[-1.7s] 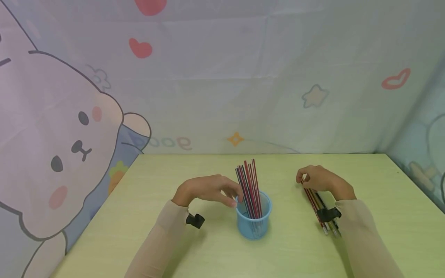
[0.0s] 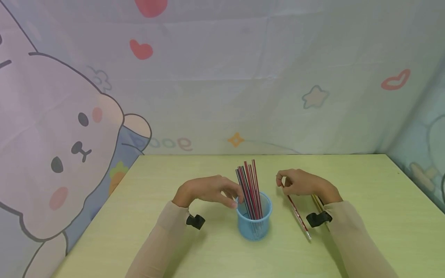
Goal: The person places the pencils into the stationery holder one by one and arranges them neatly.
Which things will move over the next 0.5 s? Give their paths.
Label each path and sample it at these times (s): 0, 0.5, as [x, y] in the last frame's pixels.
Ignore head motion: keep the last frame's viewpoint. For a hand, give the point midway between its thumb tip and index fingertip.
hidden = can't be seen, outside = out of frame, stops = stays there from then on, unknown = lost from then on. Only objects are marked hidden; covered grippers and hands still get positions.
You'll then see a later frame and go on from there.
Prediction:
red striped pencil: [296, 210] [283, 192]
right hand: [278, 185] [271, 171]

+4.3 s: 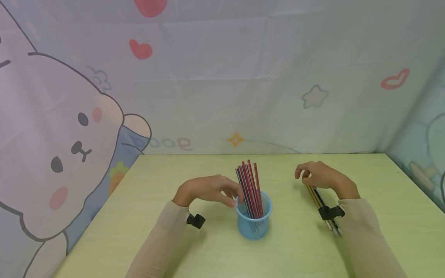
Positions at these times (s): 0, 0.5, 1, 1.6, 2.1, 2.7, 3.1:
yellow pencil: [318, 205] [318, 205] [318, 205] [316, 203] [304, 208] [294, 199] hidden
right hand: [293, 177] [297, 180] [296, 181] [295, 185] [284, 187] [276, 174] unknown

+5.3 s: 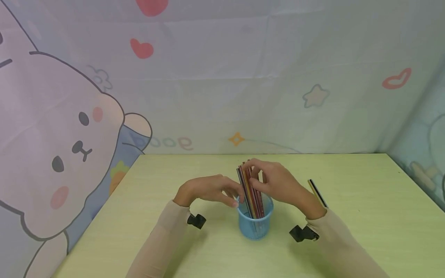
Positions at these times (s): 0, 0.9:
right hand: [244, 172] [278, 161]

